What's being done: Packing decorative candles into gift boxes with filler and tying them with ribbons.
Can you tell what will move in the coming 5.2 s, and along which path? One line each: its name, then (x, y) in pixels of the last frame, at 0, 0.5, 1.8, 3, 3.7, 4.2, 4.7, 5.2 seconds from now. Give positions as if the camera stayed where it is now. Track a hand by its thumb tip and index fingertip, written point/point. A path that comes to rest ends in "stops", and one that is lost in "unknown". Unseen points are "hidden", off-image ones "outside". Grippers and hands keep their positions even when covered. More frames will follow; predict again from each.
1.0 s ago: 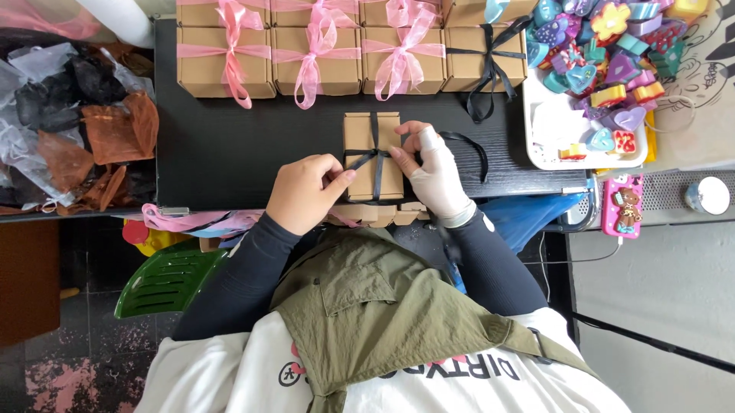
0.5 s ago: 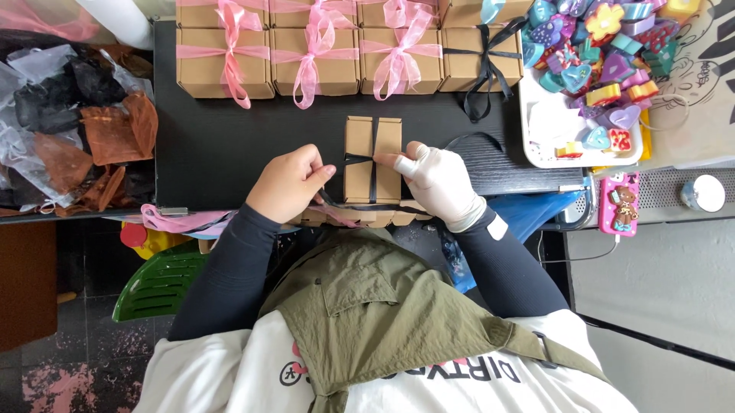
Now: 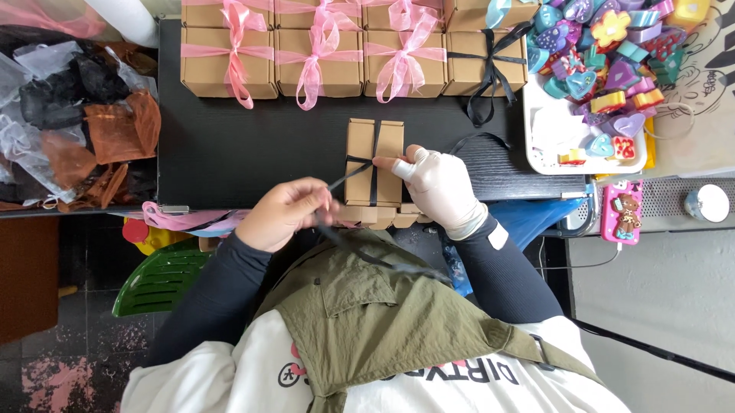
small brown cardboard gift box: (374, 163) (373, 163) (378, 166) (380, 190) (374, 187) (367, 173) (369, 161) (371, 162)
black ribbon: (371, 163) (370, 163) (385, 171) (382, 186) (376, 182) (367, 172) (371, 161) (372, 160)
left hand: (323, 195)/(330, 203) (342, 196)/(362, 168) (384, 174)/(395, 144) (380, 180)/(390, 182) (375, 183)/(355, 154) (319, 172)/(295, 163) (328, 173)/(304, 169) (379, 218)/(344, 127)
right hand: (410, 171)/(377, 157) (407, 172)/(375, 158) (436, 137)/(431, 162) (388, 182)/(406, 183) (392, 173)/(394, 176) (434, 158)/(430, 167) (459, 151)/(439, 140) (458, 159)/(444, 173)

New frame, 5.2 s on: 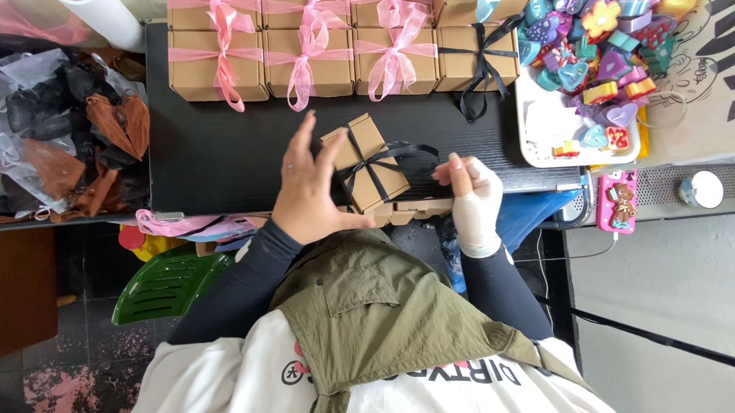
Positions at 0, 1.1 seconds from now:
small brown cardboard gift box: (365, 164) outside
black ribbon: (366, 162) outside
left hand: (376, 220)/(337, 129) (411, 21)/outside
right hand: (453, 158)/(440, 172) (455, 157)/(454, 158)

